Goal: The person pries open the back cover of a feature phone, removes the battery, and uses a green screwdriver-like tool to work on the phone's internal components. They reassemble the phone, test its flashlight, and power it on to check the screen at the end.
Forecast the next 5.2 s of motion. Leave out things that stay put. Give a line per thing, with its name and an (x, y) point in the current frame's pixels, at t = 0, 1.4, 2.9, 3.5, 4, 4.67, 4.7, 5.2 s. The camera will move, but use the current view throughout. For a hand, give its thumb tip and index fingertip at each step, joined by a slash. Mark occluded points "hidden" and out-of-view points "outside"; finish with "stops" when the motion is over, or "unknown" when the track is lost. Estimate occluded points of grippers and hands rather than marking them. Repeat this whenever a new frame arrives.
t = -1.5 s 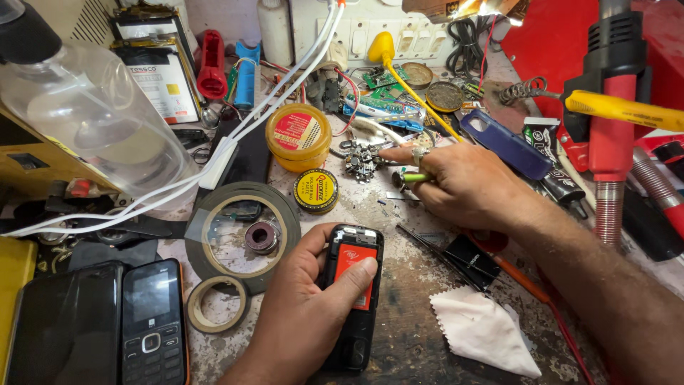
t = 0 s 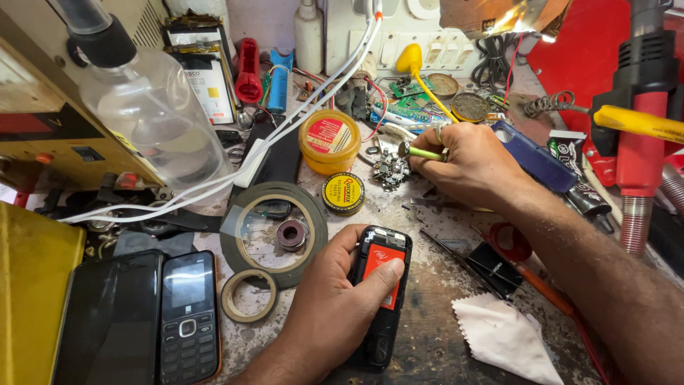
black feature phone with red battery: (379, 296) (380, 298) (376, 299) (385, 292) (383, 278) (374, 261) (375, 262) (385, 287)
green screwdriver: (423, 153) (426, 148) (425, 156) (431, 146) (400, 233) (394, 239) (394, 239) (428, 173)
left hand: (399, 266)/(393, 253) (399, 267)/(394, 252) (394, 270)/(389, 254) (391, 261)/(399, 228) (398, 255)/(380, 235) (400, 257)/(381, 227) (401, 257)/(382, 226) (398, 258)/(387, 233)
right hand: (415, 162)/(416, 155) (412, 159)/(426, 175) (420, 175)/(419, 161) (420, 159)/(422, 159) (402, 240)/(384, 225) (410, 238)/(392, 222) (409, 238)/(391, 223) (426, 190)/(425, 165)

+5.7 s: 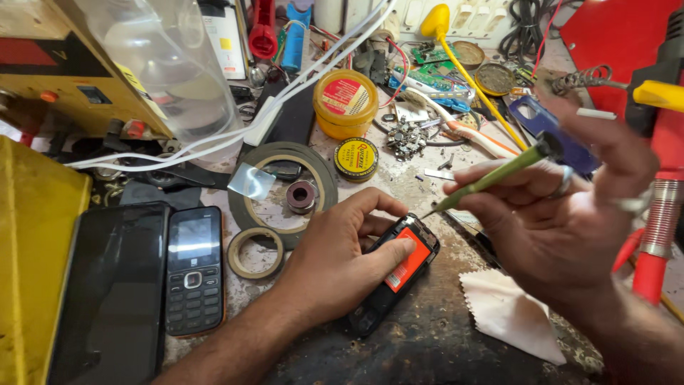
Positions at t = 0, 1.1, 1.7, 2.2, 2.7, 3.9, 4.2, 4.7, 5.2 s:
black feature phone with red battery: (395, 274) (395, 277) (389, 282) (385, 281) (383, 281) (382, 278) (382, 278) (404, 249) (436, 227)
green screwdriver: (492, 178) (470, 213) (470, 202) (452, 200) (456, 196) (439, 201) (446, 200) (543, 134) (513, 232)
left hand: (403, 250)/(400, 219) (404, 251)/(400, 215) (400, 253)/(400, 221) (397, 251)/(399, 218) (399, 252)/(400, 225) (397, 252)/(398, 221) (396, 252)/(393, 220) (407, 237)/(398, 178) (427, 255)/(436, 214)
right hand: (473, 199)/(562, 127) (485, 233)/(513, 197) (448, 224)/(524, 185) (426, 224)/(495, 177) (434, 219)/(504, 174) (421, 222)/(482, 183) (417, 225)/(490, 188) (514, 165)/(539, 109) (452, 245)/(460, 211)

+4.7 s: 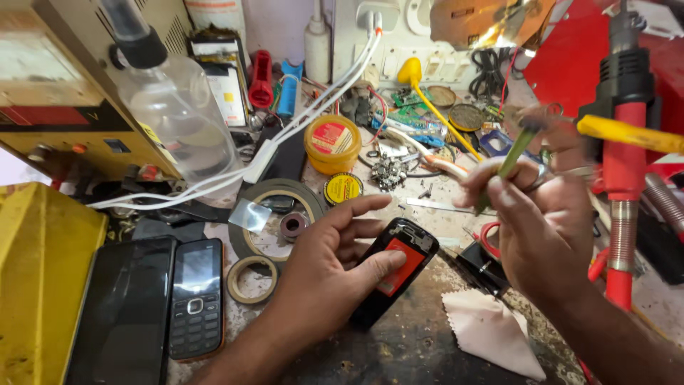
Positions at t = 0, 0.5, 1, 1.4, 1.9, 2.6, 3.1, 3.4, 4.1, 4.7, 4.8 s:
black feature phone with red battery: (393, 274) (419, 250) (419, 242) (414, 249) (403, 245) (388, 231) (392, 213) (388, 214) (394, 307) (399, 319) (398, 320)
green screwdriver: (510, 163) (490, 253) (497, 254) (469, 248) (512, 227) (513, 243) (468, 238) (459, 240) (531, 255) (491, 300) (477, 289)
left hand: (395, 261)/(385, 207) (410, 277)/(415, 238) (413, 281)/(407, 222) (401, 272)/(403, 235) (407, 282)/(397, 238) (380, 237)/(361, 190) (364, 230)/(345, 152) (376, 243)/(349, 144) (398, 270)/(425, 237) (409, 283)/(436, 262) (409, 284)/(438, 269)
right hand: (487, 191)/(505, 141) (437, 268)/(442, 235) (444, 262)/(450, 234) (437, 263)/(438, 229) (463, 249)/(461, 219) (450, 233)/(439, 204) (429, 280)/(428, 217) (422, 275)/(429, 229) (509, 254)/(521, 231) (527, 308)/(483, 255) (560, 294)/(458, 265)

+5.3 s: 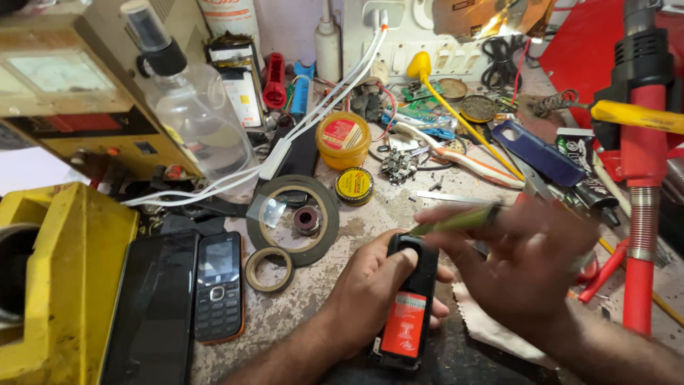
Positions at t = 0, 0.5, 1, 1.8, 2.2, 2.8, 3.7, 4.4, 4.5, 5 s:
black feature phone with red battery: (406, 301) (395, 298) (395, 301) (399, 232) (401, 225) (417, 218) (406, 208) (395, 213) (399, 216) (412, 212)
green screwdriver: (454, 222) (487, 212) (464, 227) (449, 239) (454, 235) (472, 201) (452, 206) (440, 183) stops
left hand: (411, 252)/(429, 247) (404, 251)/(425, 239) (403, 252)/(417, 244) (375, 211)/(360, 169) (375, 209)/(375, 174) (401, 234)/(364, 151) (408, 244)/(374, 167) (399, 240)/(339, 155) (410, 251)/(343, 155) (396, 233)/(362, 145)
right hand: (453, 243)/(473, 195) (473, 236)/(550, 194) (451, 250)/(498, 219) (437, 278)/(427, 236) (432, 277)/(430, 234) (473, 230)/(459, 200) (452, 238)/(436, 213) (438, 251)/(430, 204) (442, 248)/(433, 206) (465, 232)/(446, 199)

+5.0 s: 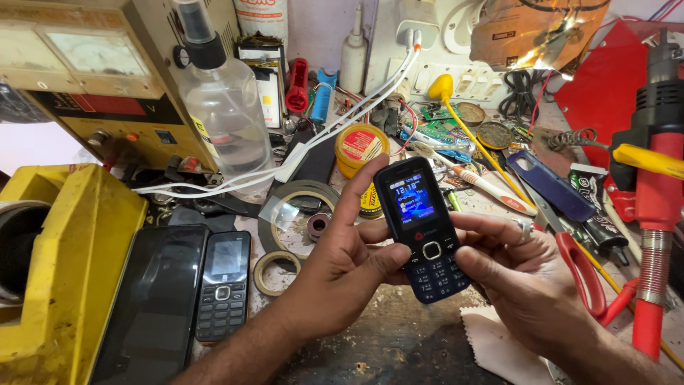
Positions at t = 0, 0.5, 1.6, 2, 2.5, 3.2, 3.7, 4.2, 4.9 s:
black feature phone with red battery: (421, 230) (424, 225) (409, 240) (418, 233) (422, 232) (424, 226) (426, 230) (414, 222) (379, 251)
dark blue phone back cover: (552, 186) (552, 186) (552, 186) (552, 186) (552, 186) (552, 186) (552, 186) (552, 186) (525, 173)
left hand: (406, 250)/(379, 159) (405, 256)/(385, 161) (414, 243)/(412, 201) (409, 245)/(411, 187) (409, 246)/(380, 152) (410, 254)/(383, 149) (411, 261)/(387, 153) (400, 242)/(370, 150) (363, 214)/(395, 224)
right hand: (470, 255)/(453, 221) (465, 262)/(457, 222) (451, 278)/(448, 233) (451, 297)/(450, 220) (453, 312)/(459, 217) (449, 308)/(464, 219) (450, 314)/(464, 214) (430, 307)/(450, 217) (541, 193)/(535, 179)

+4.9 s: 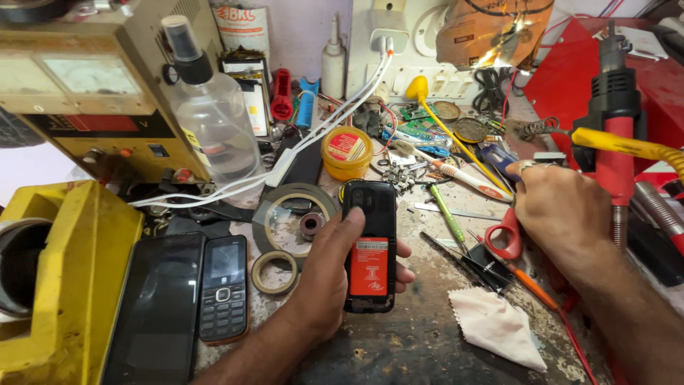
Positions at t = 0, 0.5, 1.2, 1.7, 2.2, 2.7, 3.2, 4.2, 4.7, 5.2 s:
black feature phone with red battery: (370, 246) (384, 236) (419, 257) (431, 272) (413, 251) (416, 247) (421, 249) (410, 245) (391, 222) (409, 237)
dark blue phone back cover: (502, 164) (384, 234) (422, 253) (435, 270) (418, 250) (422, 247) (423, 248) (413, 249) (392, 222) (411, 241)
left hand: (352, 212)/(384, 219) (396, 234)/(395, 208) (419, 278)/(423, 243) (418, 291)/(426, 262) (417, 270)/(409, 244) (408, 257)/(414, 237) (411, 254)/(415, 236) (408, 269)/(407, 237) (366, 217)/(362, 183) (398, 263)/(403, 228)
right hand: (519, 182)/(513, 168) (422, 249)/(412, 210) (450, 264)/(433, 224) (440, 288)/(428, 256) (448, 251)/(430, 231) (443, 255)/(434, 232) (440, 240)/(430, 198) (446, 264)/(439, 230) (440, 252)/(432, 209) (472, 253)/(447, 222)

